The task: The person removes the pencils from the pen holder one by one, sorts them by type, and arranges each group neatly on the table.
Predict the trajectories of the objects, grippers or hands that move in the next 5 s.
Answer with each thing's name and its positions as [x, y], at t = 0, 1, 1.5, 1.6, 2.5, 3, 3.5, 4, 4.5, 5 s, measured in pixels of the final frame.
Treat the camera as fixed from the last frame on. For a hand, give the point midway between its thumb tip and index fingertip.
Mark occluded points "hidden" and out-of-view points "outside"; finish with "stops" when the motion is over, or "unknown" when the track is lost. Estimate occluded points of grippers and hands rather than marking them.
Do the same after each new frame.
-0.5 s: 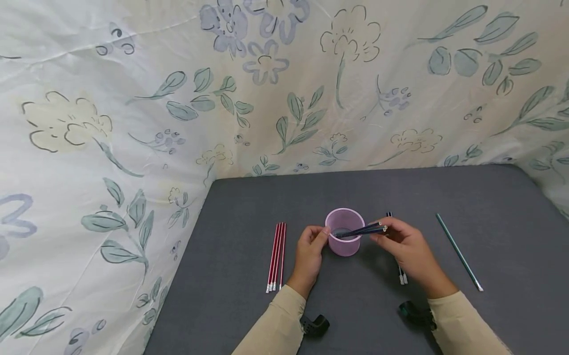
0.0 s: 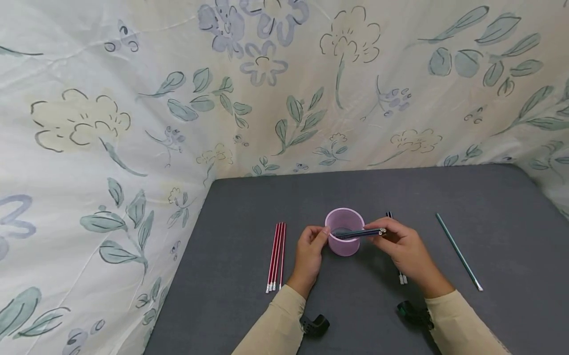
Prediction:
teal pencil: [360, 232] [367, 227] [381, 218] [384, 217] [405, 210] [416, 207] [437, 202] [443, 204] [451, 209] [452, 218]
right hand: [371, 234] [380, 224] [395, 210] [398, 208] [419, 199] [437, 197] [455, 196] [461, 199] [466, 201] [462, 204]

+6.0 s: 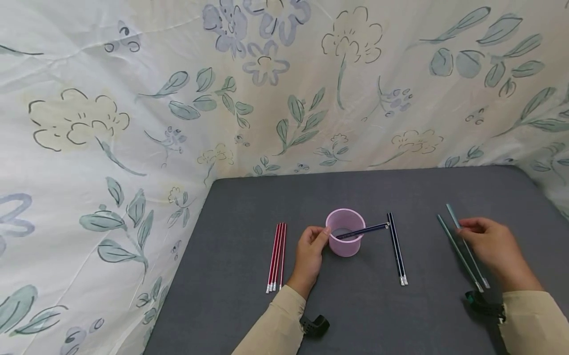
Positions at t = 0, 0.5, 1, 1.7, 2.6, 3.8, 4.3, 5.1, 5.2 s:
dark blue pencil: [363, 231] [363, 231] [363, 231] [363, 231] [363, 231] [360, 233] [366, 230] [381, 222] [384, 222]
right hand: [465, 227] [465, 228] [460, 224] [434, 219] [396, 224] [375, 233] [381, 228] [401, 219] [404, 218]

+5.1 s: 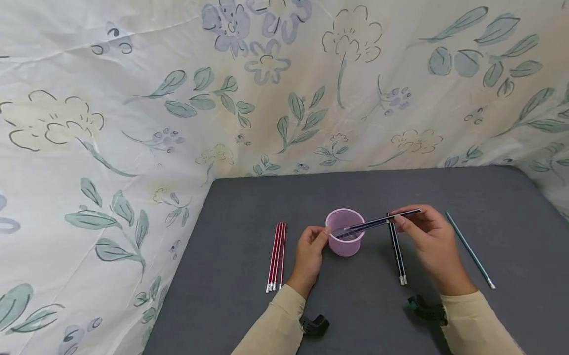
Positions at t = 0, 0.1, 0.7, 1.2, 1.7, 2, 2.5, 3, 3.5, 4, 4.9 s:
dark blue pencil: [381, 220] [384, 222] [399, 201] [416, 193] [424, 193] [426, 189] [417, 217] [409, 230] [387, 226] stops
right hand: [402, 216] [404, 216] [420, 205] [439, 202] [443, 200] [435, 199] [420, 213] [412, 225] [410, 224] [410, 220] [375, 227]

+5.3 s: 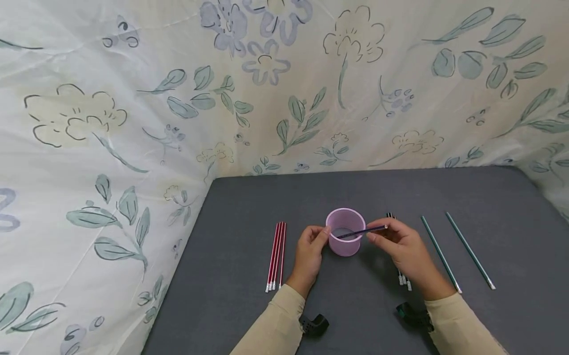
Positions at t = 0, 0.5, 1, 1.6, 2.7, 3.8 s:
dark blue pencil: [363, 232] [366, 230] [374, 223] [386, 219] [412, 221] [413, 240]
right hand: [372, 232] [375, 230] [386, 221] [404, 214] [430, 206] [416, 215]

